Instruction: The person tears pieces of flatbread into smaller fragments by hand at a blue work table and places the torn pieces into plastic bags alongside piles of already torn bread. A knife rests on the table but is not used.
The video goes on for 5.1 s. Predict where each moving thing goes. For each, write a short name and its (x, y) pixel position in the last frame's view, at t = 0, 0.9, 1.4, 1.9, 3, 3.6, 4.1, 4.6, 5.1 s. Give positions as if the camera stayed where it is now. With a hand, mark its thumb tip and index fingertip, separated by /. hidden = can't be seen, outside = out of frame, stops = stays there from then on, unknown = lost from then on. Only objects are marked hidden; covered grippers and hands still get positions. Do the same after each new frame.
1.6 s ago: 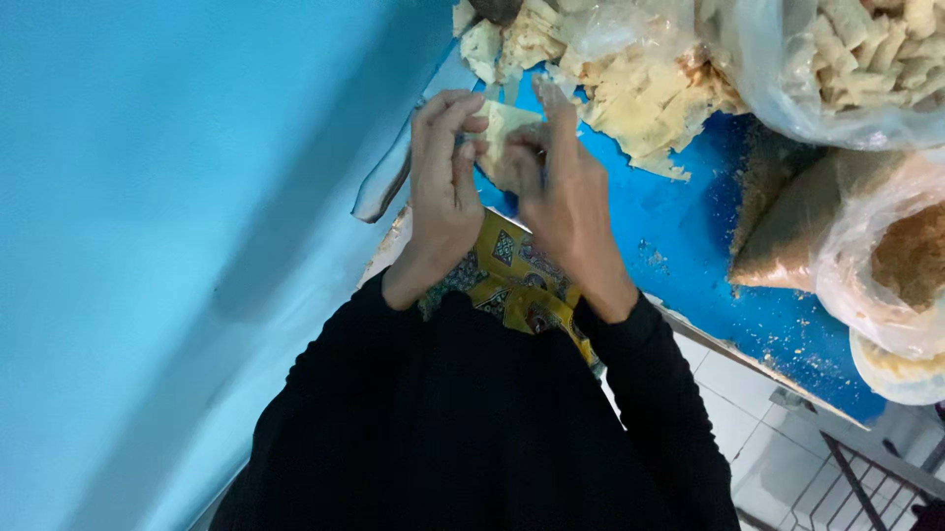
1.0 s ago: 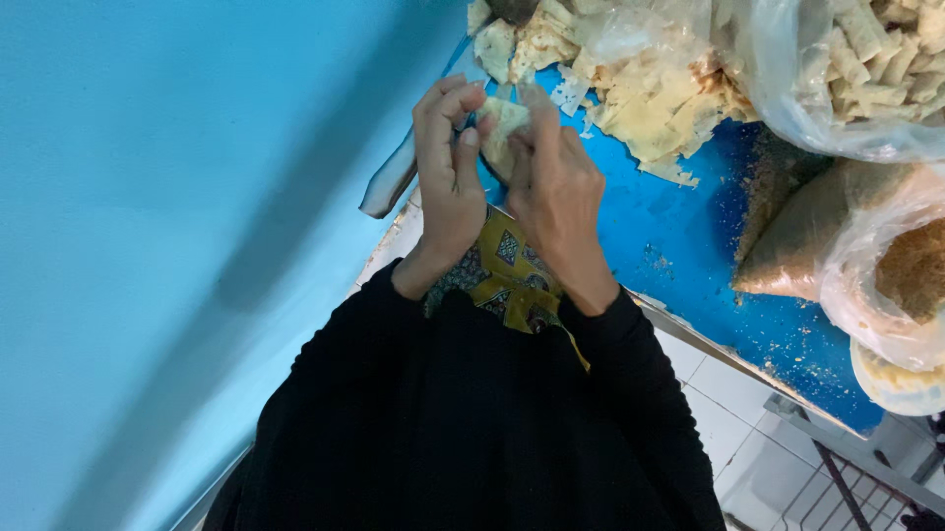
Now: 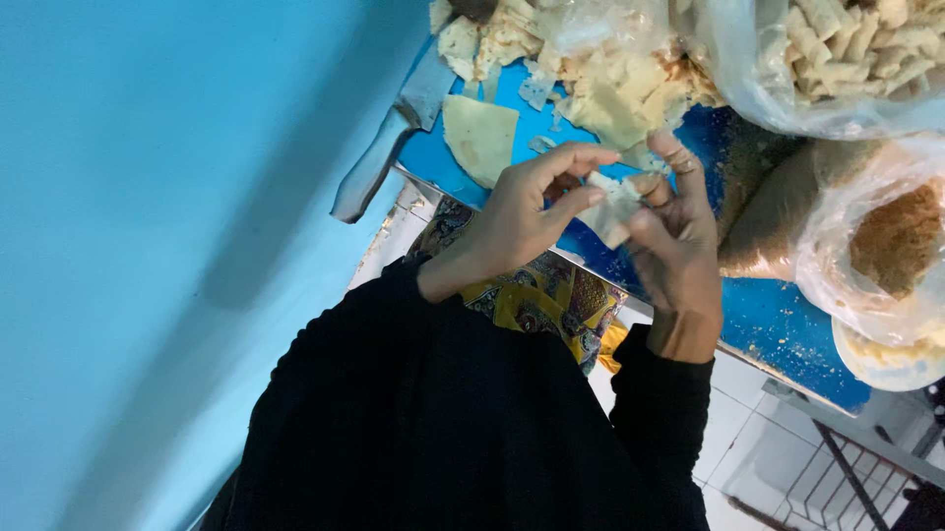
thin flatbread sheet: (611, 208) (609, 238) (612, 237) (610, 243) (610, 243) (610, 243) (603, 243) (608, 245) (607, 251)
torn flatbread scrap: hidden hidden hidden (650, 151) (594, 195) (604, 225) (592, 240) (597, 247) (592, 252)
left hand: (598, 194)/(614, 151) (566, 243)/(584, 234) (569, 250)/(589, 245) (622, 157)/(618, 100) (610, 215)/(608, 183) (606, 237)/(615, 182) (580, 260)/(590, 227) (557, 265)/(576, 250) (557, 263)/(578, 255)
right hand: (639, 213)/(657, 142) (653, 260)/(688, 210) (649, 155)/(639, 97) (692, 142)/(754, 52) (658, 93)/(697, 30) (624, 228)/(648, 153) (619, 247)/(644, 189) (882, 376)/(904, 354) (831, 385)/(856, 353)

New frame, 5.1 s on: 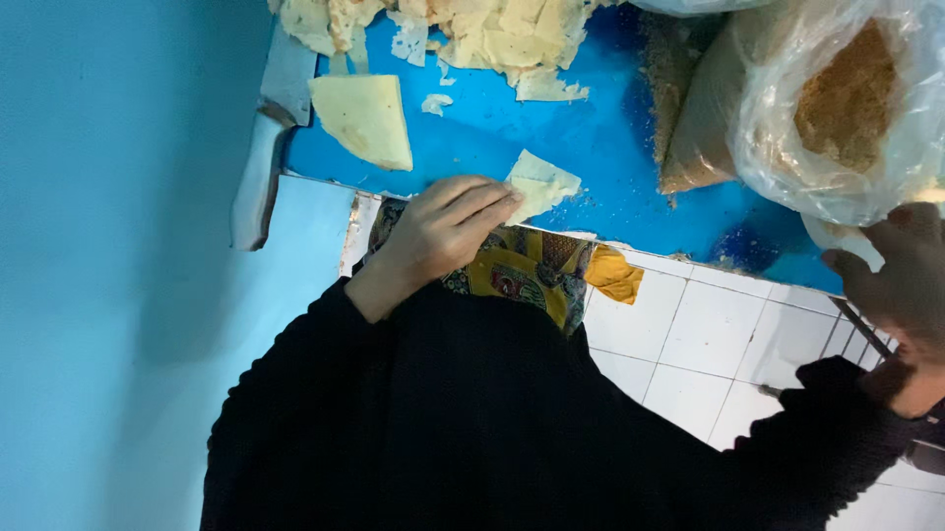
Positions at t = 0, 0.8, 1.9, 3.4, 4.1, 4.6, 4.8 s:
thin flatbread sheet: (540, 184) (541, 176) (527, 179) (521, 178) (537, 174) (529, 170) (530, 168)
left hand: (501, 211)/(519, 197) (504, 209)/(521, 191) (504, 209)/(520, 191) (507, 187)/(497, 189) (518, 190)/(515, 184) (523, 217)/(534, 187) (527, 214)/(536, 186)
right hand: (823, 256)/(843, 216) (822, 251)/(843, 219) (575, 166)/(536, 133) (555, 184)/(560, 158) (583, 173)/(585, 149) (575, 179)/(570, 138) (558, 206)/(563, 155)

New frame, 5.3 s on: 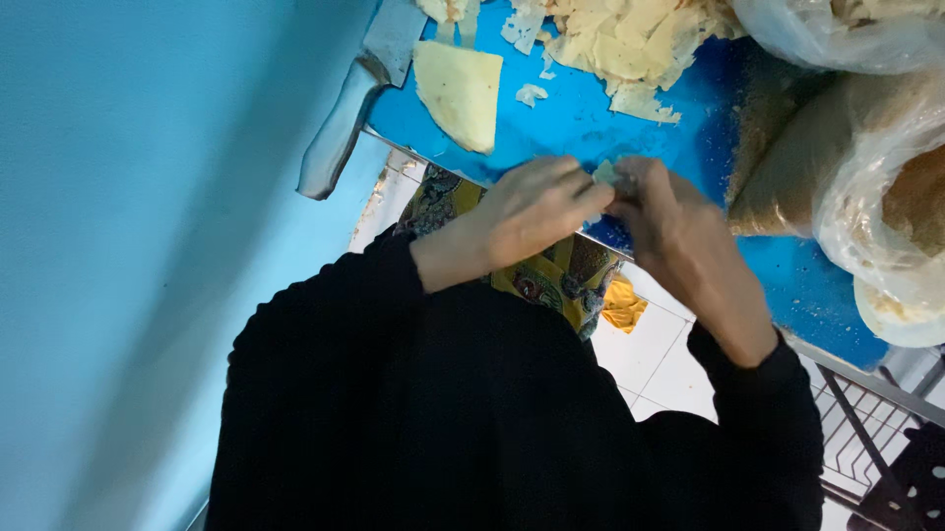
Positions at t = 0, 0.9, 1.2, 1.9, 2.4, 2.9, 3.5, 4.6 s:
stack of wedge-shaped flatbread sheets: (459, 93) (459, 93) (459, 93) (459, 93) (459, 93) (459, 93) (470, 94) (560, 77)
left hand: (589, 206)/(592, 198) (585, 191)/(595, 187) (589, 211)/(598, 192) (585, 202)/(598, 182) (573, 228)/(580, 201) (609, 193)/(602, 107) (459, 96)/(448, 13) (564, 95)/(543, 47)
right hand: (612, 203)/(629, 163) (620, 196)/(627, 128) (627, 204)/(646, 156) (618, 199)/(640, 156) (623, 214)/(627, 178) (639, 198)/(640, 136) (877, 58)/(884, 21) (573, 99)/outside

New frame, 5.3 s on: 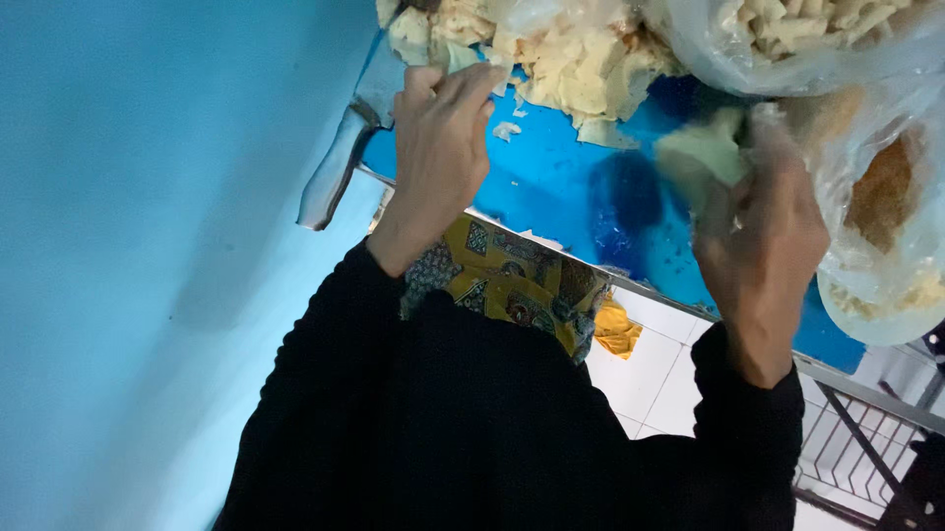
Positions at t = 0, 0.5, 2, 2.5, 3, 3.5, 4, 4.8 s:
stack of wedge-shaped flatbread sheets: (703, 155) (571, 162) (590, 181) (593, 183) (598, 177) (593, 181) (522, 120) (507, 116)
ragged flatbread sheets: (461, 60) (450, 84) stops
thin flatbread sheet: hidden hidden hidden hidden hidden hidden (694, 197) (603, 211)
left hand: (491, 102)/(498, 68) (546, 152)/(563, 140) (583, 194)/(588, 146) (591, 196)/(593, 146) (592, 199)/(594, 148) (596, 200)/(585, 140) (518, 130)/(488, 77) (574, 269)/(577, 236)
right hand: (714, 182)/(754, 125) (601, 168)/(682, 86) (616, 204)/(672, 140) (613, 209)/(673, 144) (612, 206)/(687, 149) (618, 204)/(681, 158) (676, 220)/(752, 178) (817, 336)/(838, 312)

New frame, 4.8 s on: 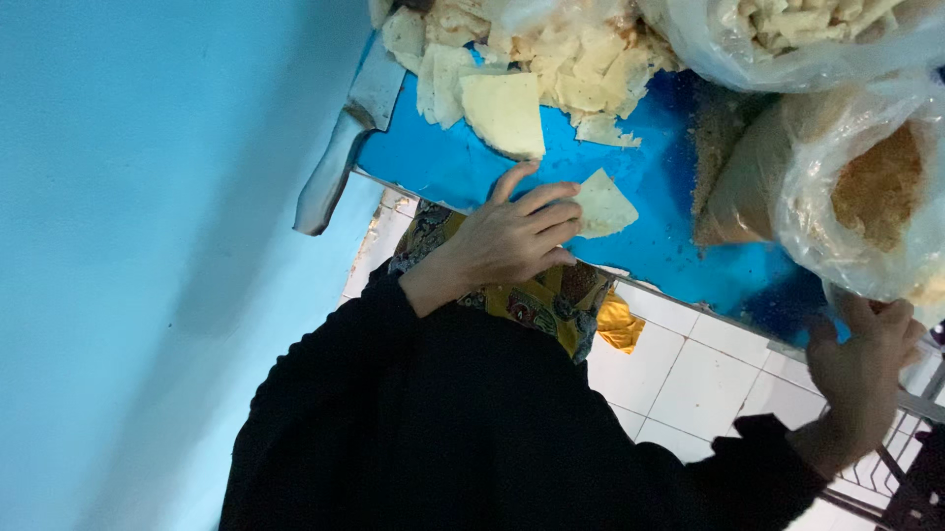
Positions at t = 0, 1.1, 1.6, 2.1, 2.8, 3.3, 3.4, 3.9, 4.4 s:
thin flatbread sheet: (602, 207) (595, 214) (595, 216) (586, 218) (589, 221) (591, 220) (591, 222) (581, 215) (586, 215)
left hand: (574, 265)/(576, 232) (563, 266)/(562, 239) (563, 264)/(561, 236) (564, 266)/(565, 238) (558, 267)/(561, 239) (563, 262)/(567, 233) (564, 255)/(565, 232) (555, 215)/(542, 208) (565, 229)/(555, 219)
right hand: (820, 328)/(842, 304) (654, 251)/(616, 202) (633, 204)/(607, 195) (613, 228)/(586, 184) (842, 230)/(833, 210) (805, 184)/(861, 133) (849, 185)/(868, 160) (590, 252)/(578, 222) (619, 222)/(631, 197)

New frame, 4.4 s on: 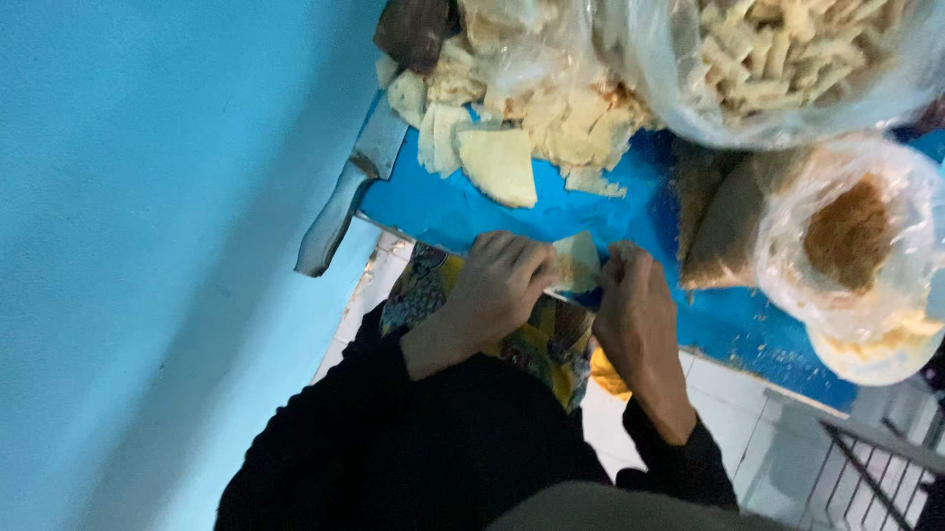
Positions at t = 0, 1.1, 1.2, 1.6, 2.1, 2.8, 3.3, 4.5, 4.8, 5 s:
thin flatbread sheet: (576, 263) (578, 239) (569, 242) (580, 246) (578, 243) (586, 228) hidden hidden hidden hidden
left hand: (556, 276)/(547, 266) (556, 262)/(563, 255) (557, 269)/(564, 255) (560, 254)/(559, 250) (558, 262)/(557, 250) (578, 263)/(575, 198) (502, 195)/(504, 154) (480, 168)/(480, 139) stops
right hand: (608, 270)/(618, 247) (586, 264)/(593, 214) (592, 272)/(586, 223) (583, 261)/(601, 206) (587, 260)/(595, 235) (598, 276)/(607, 208) (751, 149)/(785, 85) (581, 141)/(605, 103) (517, 169)/(539, 114) (549, 146)/(571, 98)

